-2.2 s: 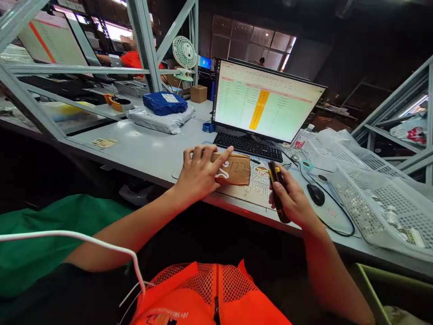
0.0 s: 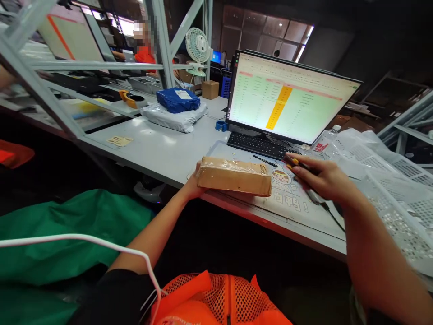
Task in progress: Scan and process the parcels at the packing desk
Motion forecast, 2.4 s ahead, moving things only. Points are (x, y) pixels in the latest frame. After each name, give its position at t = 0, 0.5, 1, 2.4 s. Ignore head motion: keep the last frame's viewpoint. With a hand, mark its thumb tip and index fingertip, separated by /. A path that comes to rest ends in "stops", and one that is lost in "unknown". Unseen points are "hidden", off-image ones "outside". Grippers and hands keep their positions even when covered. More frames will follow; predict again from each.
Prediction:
black and yellow utility knife: (300, 164) (243, 170) (299, 190) hidden
right hand: (286, 171)/(278, 158) (232, 174)/(222, 175) (298, 195)/(293, 188) (247, 163)/(243, 152)

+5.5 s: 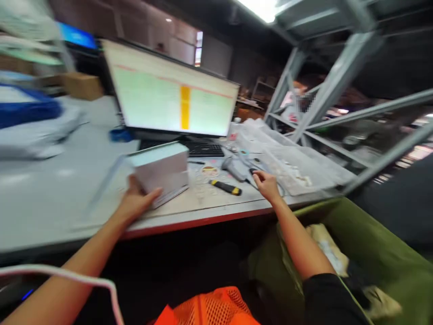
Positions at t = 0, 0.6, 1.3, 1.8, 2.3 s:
grey barcode scanner: (235, 169) (223, 167) (223, 168) (225, 153) (232, 169)
right hand: (254, 175)/(252, 173) (221, 174)/(223, 173) (223, 173)/(225, 172) (217, 154)/(220, 154) (200, 159)/(201, 154)

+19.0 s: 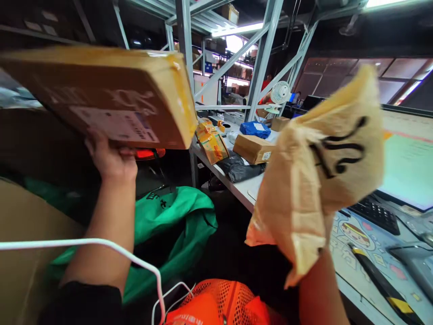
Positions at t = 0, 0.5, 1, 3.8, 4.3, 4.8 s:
large brown box with white lettering: hidden (175, 137) (191, 127) (202, 137) stops
beige padded mailer: hidden hidden (312, 201) (318, 187) (296, 234) (287, 243)

